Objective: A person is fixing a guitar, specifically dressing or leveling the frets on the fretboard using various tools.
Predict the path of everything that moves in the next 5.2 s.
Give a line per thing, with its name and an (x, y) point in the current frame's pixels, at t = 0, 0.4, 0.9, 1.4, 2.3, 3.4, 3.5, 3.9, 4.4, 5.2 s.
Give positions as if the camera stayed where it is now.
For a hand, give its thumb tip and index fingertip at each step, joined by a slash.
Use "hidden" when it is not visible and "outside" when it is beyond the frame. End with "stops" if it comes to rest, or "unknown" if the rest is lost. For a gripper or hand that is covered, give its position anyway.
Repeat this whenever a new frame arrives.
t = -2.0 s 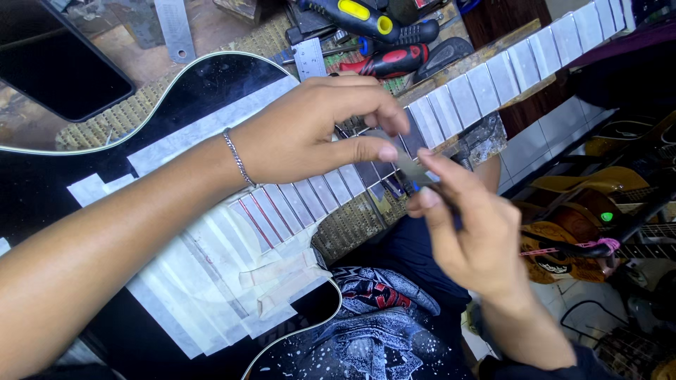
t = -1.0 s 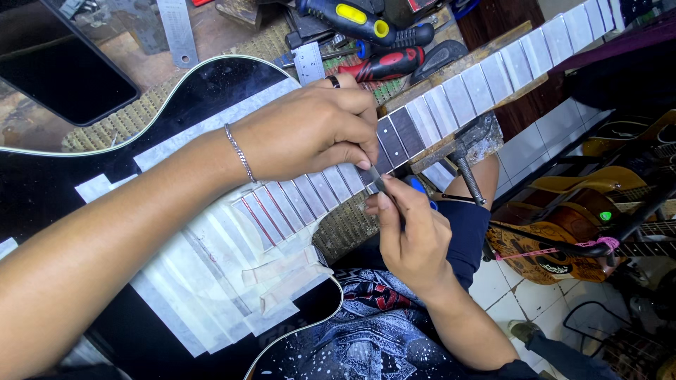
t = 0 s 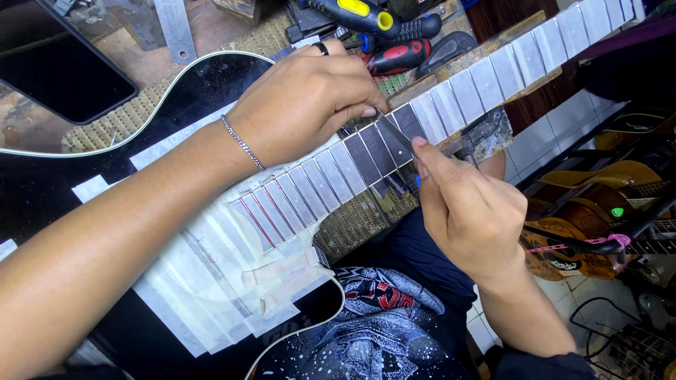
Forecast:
thin metal fret file: (401, 138) (402, 145) (402, 148) (407, 162) (401, 143) (408, 158) (412, 166) (432, 189) (405, 143) (403, 146)
left hand: (376, 112)/(382, 113) (376, 121)/(379, 121) (379, 124)/(380, 121) (378, 125)/(383, 127) (377, 116)/(379, 118) (376, 119)/(376, 123) stops
right hand: (431, 161)/(423, 142) (437, 175)/(425, 154) (437, 179)/(422, 157) (443, 200)/(422, 174) (435, 176)/(422, 155) (454, 190)/(427, 168) (455, 194)/(431, 176) (470, 238)/(444, 208) (451, 168)/(428, 149) (436, 174)/(423, 155)

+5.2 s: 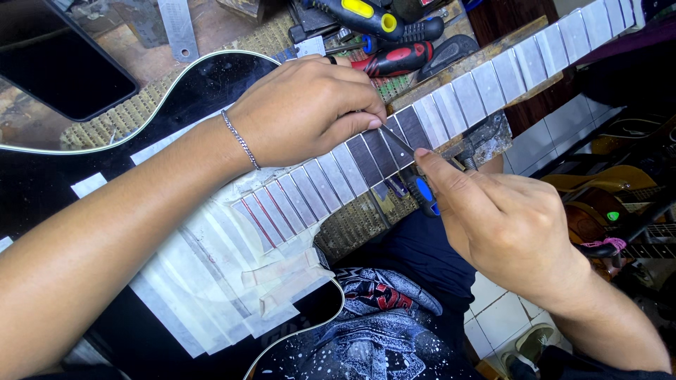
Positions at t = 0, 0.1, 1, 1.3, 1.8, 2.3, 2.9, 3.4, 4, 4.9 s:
thin metal fret file: (405, 146) (405, 146) (415, 185) (439, 188) (392, 144) (386, 136) stops
left hand: (380, 121)/(378, 121) (379, 120)/(376, 122) (377, 123)/(377, 124) (381, 122)/(382, 120) (377, 109)/(372, 108) (368, 102)/(369, 94) (373, 111)/(376, 109) (376, 108)/(376, 108) stops
right hand: (438, 173)/(425, 154) (436, 173)/(424, 154) (481, 231)/(433, 196) (469, 242)/(447, 208) (398, 169)/(403, 156) (393, 162)/(399, 149) (391, 159)/(395, 149) (392, 157)/(397, 149) (391, 155)/(394, 148) (390, 152)/(390, 152)

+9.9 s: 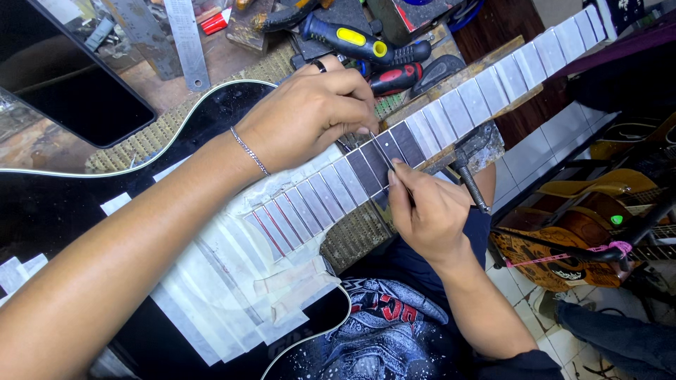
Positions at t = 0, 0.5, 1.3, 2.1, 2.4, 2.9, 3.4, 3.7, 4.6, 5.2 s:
thin metal fret file: (384, 156) (379, 157) (376, 143) (375, 148) (374, 143) (376, 143) (382, 154) (381, 152) (384, 156) (387, 158)
left hand: (371, 132)/(372, 137) (365, 124)/(367, 137) (354, 103)/(365, 110) (346, 120)/(355, 129) (349, 114)/(362, 121) (360, 121)/(373, 123) (371, 129)/(367, 134) (359, 124)/(370, 133) (375, 141)/(380, 141) (381, 142)/(379, 147)
right hand: (393, 175)/(397, 167) (386, 176)/(390, 166) (386, 163)/(389, 164) (382, 165)/(386, 167) (384, 160)/(388, 162) (385, 162)/(389, 167) (393, 167)/(396, 174) (391, 169)/(393, 173) (391, 174)/(395, 183) (398, 176)/(401, 186)

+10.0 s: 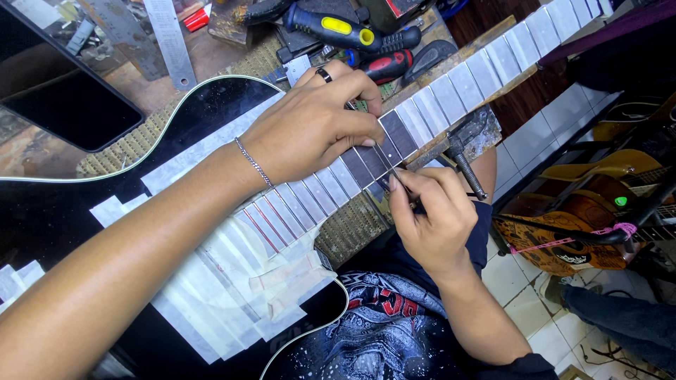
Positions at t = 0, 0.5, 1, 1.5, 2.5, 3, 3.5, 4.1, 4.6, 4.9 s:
thin metal fret file: (383, 157) (381, 157) (381, 156) (382, 156) (384, 153) (380, 152) (379, 145) (375, 146) stops
left hand: (373, 138)/(372, 143) (371, 137)/(371, 145) (372, 138)/(370, 145) (370, 136)/(368, 138) (367, 126)/(374, 138) (365, 129)/(376, 134) (365, 127)/(368, 135) (360, 120)/(371, 128) (362, 121)/(369, 130) (365, 129)/(366, 135)
right hand: (394, 179)/(397, 173) (392, 178)/(395, 177) (398, 180)/(397, 178) (391, 177)/(390, 171) (393, 170)/(396, 159) (389, 166)/(390, 164) (387, 163)/(389, 163) (385, 160)/(386, 161) stops

